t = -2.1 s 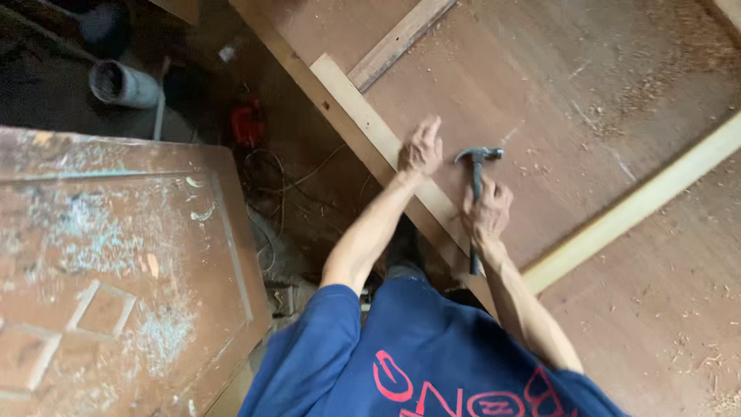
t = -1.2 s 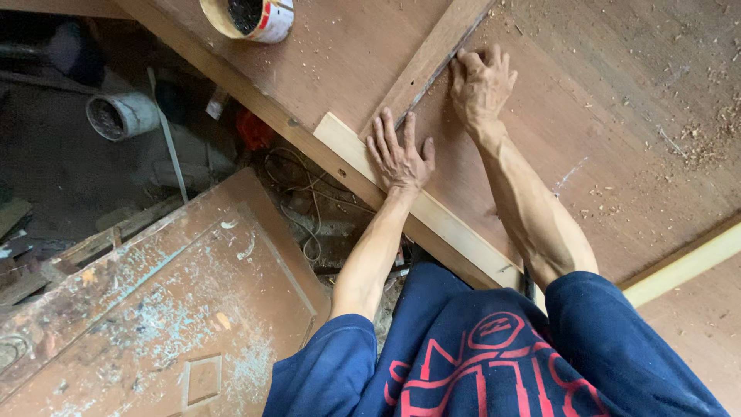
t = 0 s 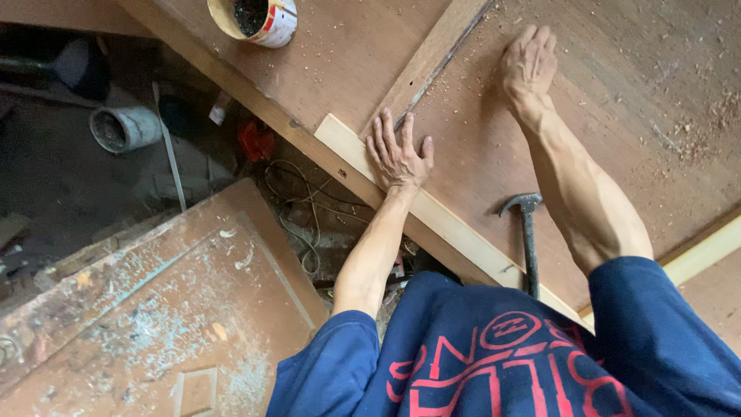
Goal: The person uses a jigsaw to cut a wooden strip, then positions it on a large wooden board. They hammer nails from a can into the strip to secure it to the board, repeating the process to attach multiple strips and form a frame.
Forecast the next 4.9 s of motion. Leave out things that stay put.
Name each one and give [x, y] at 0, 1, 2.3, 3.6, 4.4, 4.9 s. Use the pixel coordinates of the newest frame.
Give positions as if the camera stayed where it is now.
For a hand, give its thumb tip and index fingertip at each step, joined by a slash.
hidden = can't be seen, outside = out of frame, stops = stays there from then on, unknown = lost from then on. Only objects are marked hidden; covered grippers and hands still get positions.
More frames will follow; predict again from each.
claw hammer with dark handle: [529, 237] outside outside outside outside outside
left hand: [428, 138]/[408, 112] [607, 314]/[604, 300] outside outside outside outside
right hand: [519, 47]/[529, 35] [607, 352]/[606, 350] outside outside outside outside

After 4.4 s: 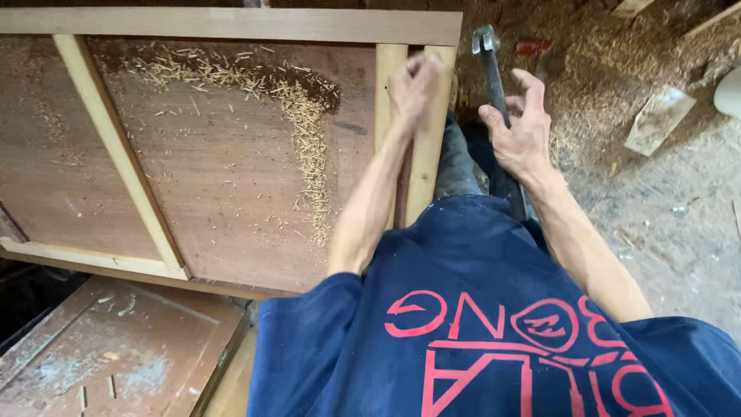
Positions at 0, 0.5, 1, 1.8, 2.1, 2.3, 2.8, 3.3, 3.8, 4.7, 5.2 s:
claw hammer with dark handle: [497, 98] [501, 85] [481, 64] [485, 62] [492, 56] [482, 56] [483, 53] [471, 70] [465, 82] [514, 51] [501, 91]
left hand: [435, 59]/[436, 61] [436, 38]/[435, 37] [438, 39]/[435, 35] [443, 44]/[438, 41] [442, 57]/[432, 59] [441, 57]/[434, 64] [440, 54]/[434, 62] [435, 59]/[431, 62] [436, 70]/[430, 70] [428, 68]/[422, 68] [415, 73]/[412, 65]
right hand: [484, 108]/[517, 74] [495, 89]/[501, 67] [473, 67]/[486, 39] [478, 49]/[476, 34] [483, 32]/[485, 20] [475, 45]/[476, 29] [480, 54]/[482, 34] [471, 73]/[475, 56] [470, 80]/[473, 65] [505, 76]/[514, 57] [478, 100]/[496, 87]

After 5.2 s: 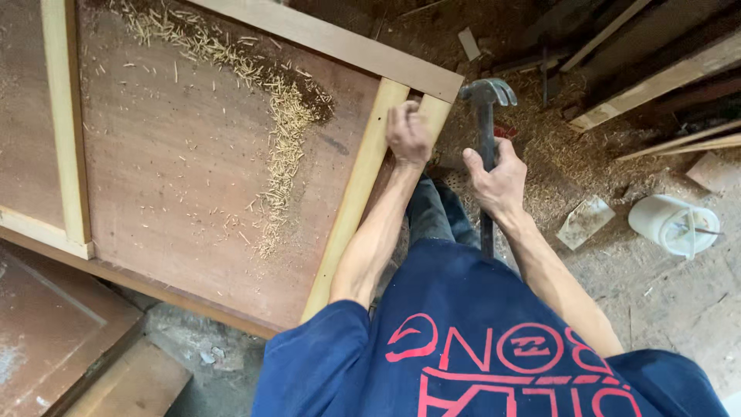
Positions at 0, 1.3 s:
claw hammer with dark handle: [487, 148] [442, 132]
left hand: [413, 110]/[412, 103] [416, 150]/[425, 138]
right hand: [466, 150]/[483, 143] [428, 145]/[441, 130]

